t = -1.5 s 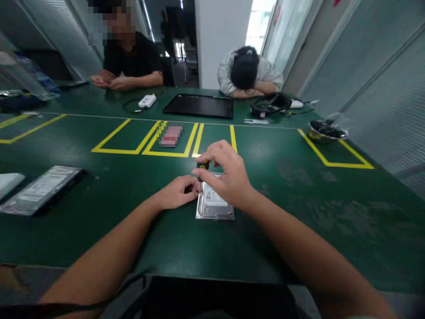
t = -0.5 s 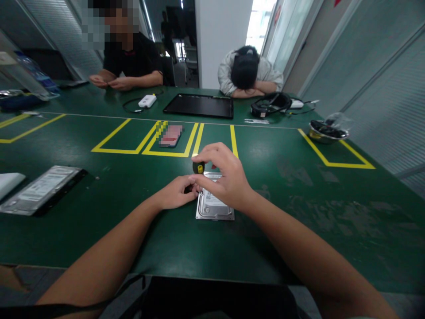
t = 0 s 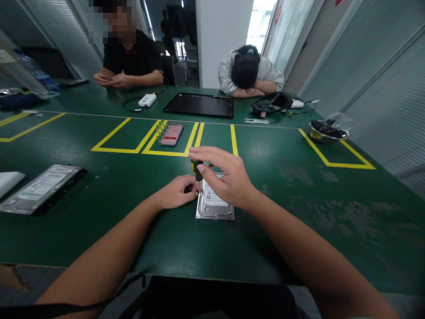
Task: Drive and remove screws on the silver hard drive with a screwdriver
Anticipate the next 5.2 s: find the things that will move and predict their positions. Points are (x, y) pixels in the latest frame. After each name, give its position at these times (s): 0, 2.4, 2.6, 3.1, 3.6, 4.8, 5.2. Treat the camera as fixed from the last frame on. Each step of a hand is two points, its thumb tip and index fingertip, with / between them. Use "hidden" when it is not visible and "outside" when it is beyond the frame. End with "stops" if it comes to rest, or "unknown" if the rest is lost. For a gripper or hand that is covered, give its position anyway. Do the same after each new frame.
black and yellow screwdriver: (197, 168) (197, 168) (198, 168) (200, 167) (207, 163) (263, 175) (269, 175)
left hand: (198, 194)/(197, 193) (200, 194)/(200, 191) (199, 194)/(201, 191) (199, 194)/(200, 192) (191, 194)/(195, 189) (192, 191)/(195, 185) (194, 181)/(196, 177)
right hand: (204, 166)/(188, 160) (196, 170)/(192, 161) (194, 172)/(194, 161) (194, 172)/(192, 157) (199, 165)/(199, 151) (267, 190)/(265, 188) (273, 189)/(273, 186)

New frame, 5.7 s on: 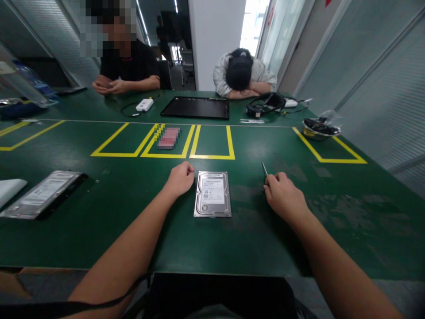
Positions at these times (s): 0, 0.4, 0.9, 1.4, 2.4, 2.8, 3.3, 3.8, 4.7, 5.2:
left hand: (191, 174)/(193, 173) (193, 174)/(195, 174) (192, 173)/(194, 173) (192, 173)/(195, 173) (192, 174)/(195, 174) (193, 173)/(195, 173) (193, 173)/(195, 173) (194, 171)/(195, 171) (206, 175)/(207, 177) (204, 173)/(204, 175)
right hand: (266, 184)/(268, 184) (266, 189)/(266, 186) (288, 197)/(287, 186) (343, 193)/(343, 192) (346, 192)/(346, 199) (346, 187)/(346, 195) (270, 174)/(271, 178) (231, 187)/(231, 190) (231, 191)/(229, 194) (232, 193)/(228, 196)

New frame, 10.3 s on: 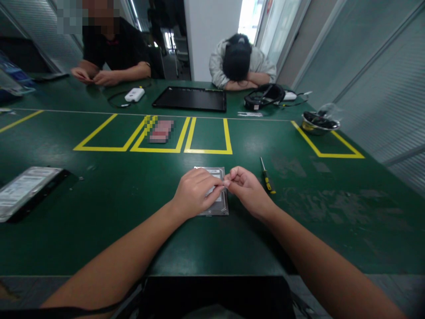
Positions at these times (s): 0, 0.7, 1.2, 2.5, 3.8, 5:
left hand: (223, 188)/(222, 186) (223, 183)/(223, 185) (224, 185)/(223, 185) (225, 186)/(223, 187) (229, 186)/(223, 188) (222, 202)/(221, 183)
right hand: (223, 182)/(232, 180) (227, 181)/(237, 178) (226, 183)/(232, 179) (228, 183)/(237, 179) (241, 172)/(245, 173) (259, 180)/(266, 175)

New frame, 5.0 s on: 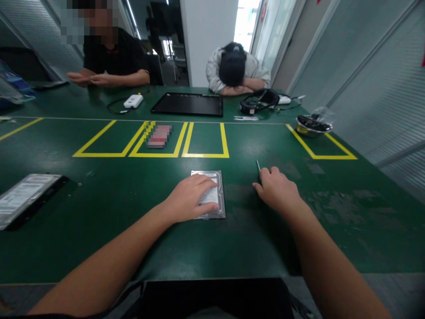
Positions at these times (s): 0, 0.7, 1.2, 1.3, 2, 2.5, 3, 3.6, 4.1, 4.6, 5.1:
black and yellow screwdriver: (260, 175) (254, 163) (264, 168) (262, 167) (249, 174) (245, 175) (238, 174) (222, 175) (229, 170) (226, 170) (225, 170)
left hand: (218, 206)/(218, 186) (215, 204)/(217, 188) (215, 205)/(217, 188) (214, 205)/(217, 189) (215, 210)/(218, 197) stops
right hand: (254, 183)/(261, 177) (257, 165)/(265, 157) (279, 151)/(275, 160) (277, 153)/(275, 157) (249, 177)/(265, 158) (246, 178)/(260, 159) (246, 179)/(247, 159) (228, 165)/(223, 165) (229, 161)/(229, 162) (229, 160)/(220, 158) (228, 161)/(220, 160)

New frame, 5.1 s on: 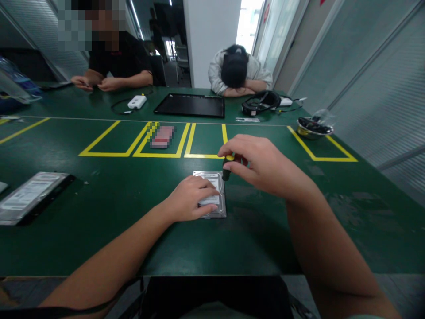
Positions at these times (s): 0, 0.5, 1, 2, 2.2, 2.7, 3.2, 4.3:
left hand: (217, 208)/(219, 195) (216, 208)/(219, 196) (217, 208)/(219, 195) (217, 207)/(219, 195) (217, 207)/(220, 195) (218, 194)/(220, 191) stops
right hand: (230, 163)/(222, 161) (229, 164)/(225, 162) (228, 166)/(223, 166) (233, 163)/(220, 161) (232, 165)/(224, 164) (238, 164)/(227, 166) (237, 168)/(228, 173) (235, 165)/(226, 162)

